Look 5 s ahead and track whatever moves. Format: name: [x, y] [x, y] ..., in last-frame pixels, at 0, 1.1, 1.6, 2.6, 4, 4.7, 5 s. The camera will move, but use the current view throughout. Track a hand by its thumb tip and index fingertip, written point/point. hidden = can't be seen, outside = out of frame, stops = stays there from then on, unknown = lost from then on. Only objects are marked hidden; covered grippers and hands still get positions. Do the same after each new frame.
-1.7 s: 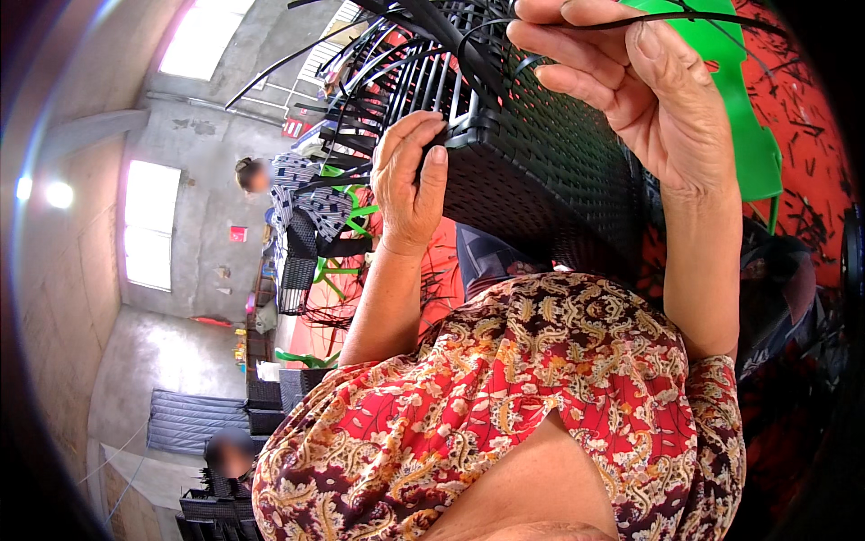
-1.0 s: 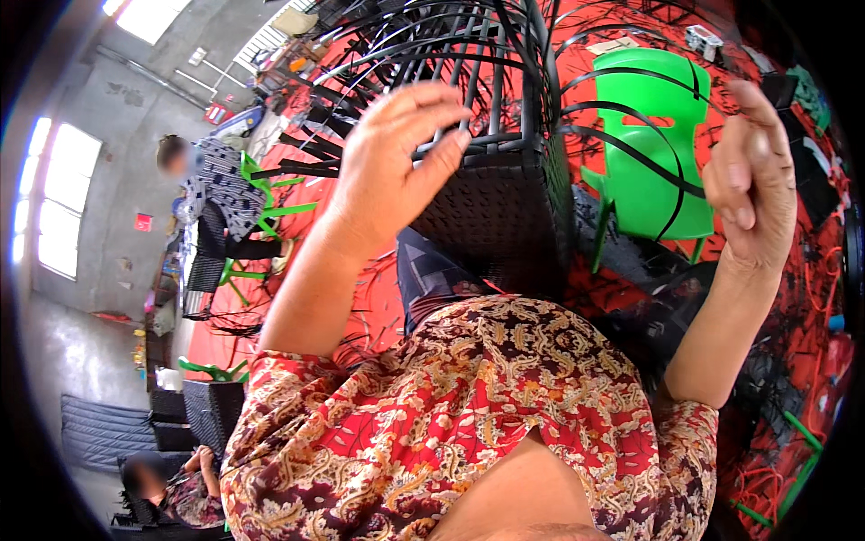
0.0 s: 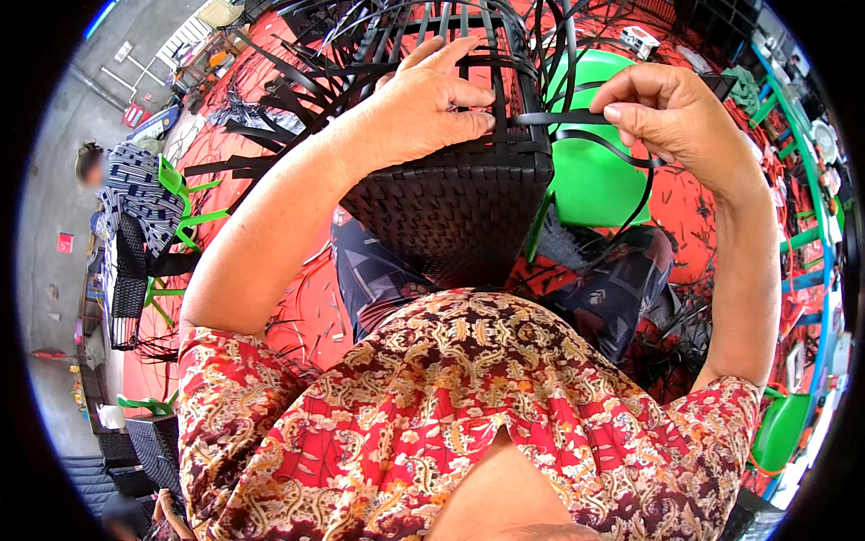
black woven basket frame: [453, 160] [437, 148] [455, 144] [435, 137] [424, 141] [438, 158] [439, 154]
black plastic weaving strip: [574, 118] [472, 69] [477, 90] [408, 92] [382, 111] [405, 137] [390, 138]
left hand: [483, 122]/[485, 102] [456, 74]/[448, 72] [457, 107]/[461, 102] [375, 106]/[368, 101] [338, 132]/[336, 123] [365, 154]/[359, 147] [356, 155]/[351, 150]
right hand: [611, 119]/[600, 119] [481, 81]/[500, 91] [480, 103]/[494, 102] [422, 97]/[440, 99] [383, 102]/[406, 117] [409, 135]/[444, 139] [402, 134]/[436, 133]

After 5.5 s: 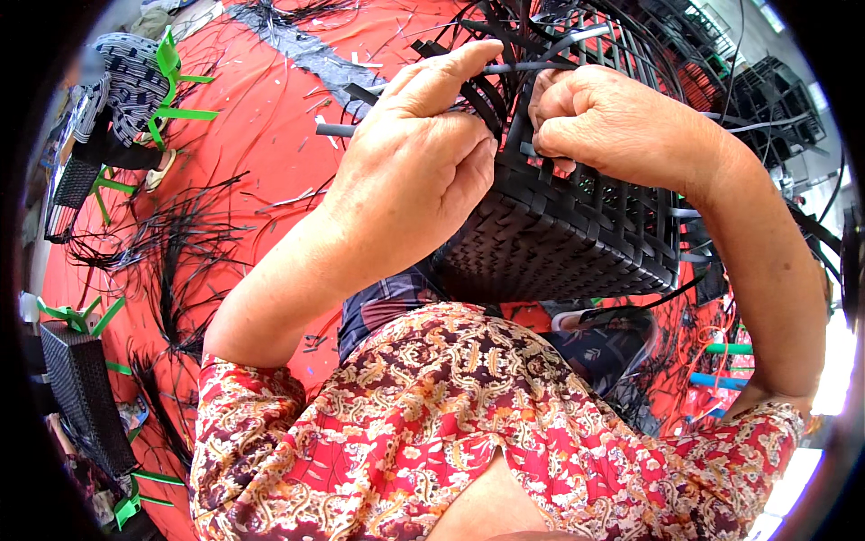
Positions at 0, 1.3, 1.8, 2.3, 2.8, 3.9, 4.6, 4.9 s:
black woven basket frame: [568, 196] [563, 205] [612, 233] [601, 229] [592, 224] [500, 186] [512, 178] [516, 184]
black plastic weaving strip: [524, 149] [492, 126] [457, 119] [356, 127] [597, 213] hidden hidden hidden
black plastic weaving strip: hidden hidden hidden hidden hidden [679, 230] [665, 221] [607, 197]
left hand: [476, 147]/[477, 135] [456, 123]/[467, 106] [432, 119]/[441, 113] [261, 110]/[267, 110] [542, 223]/[566, 173] [491, 194]/[482, 130] [546, 134]/[541, 119] [558, 150]/[551, 132]
right hand: [549, 144]/[560, 158] [514, 134]/[520, 123] [745, 279]/[736, 267] [638, 255]/[649, 232] [585, 252]/[620, 218] [730, 248]/[724, 228] [672, 269]/[676, 236] [630, 258]/[643, 235]

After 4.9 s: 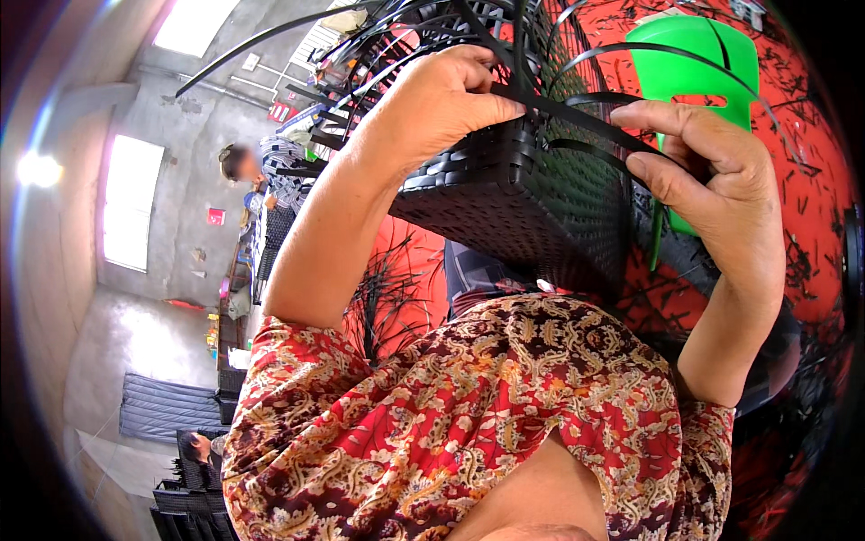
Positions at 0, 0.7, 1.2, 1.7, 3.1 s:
black plastic weaving strip: [581, 119] [595, 137] [572, 131] [569, 97] [542, 90]
left hand: [513, 111]/[512, 98] [513, 100]/[511, 104] [511, 120]/[516, 107] [547, 83]/[551, 86] [529, 83]/[529, 86]
right hand: [643, 169]/[633, 132] [664, 164]/[652, 142] [619, 152]/[614, 134] [704, 98]/[685, 62] [536, 84]/[539, 85]

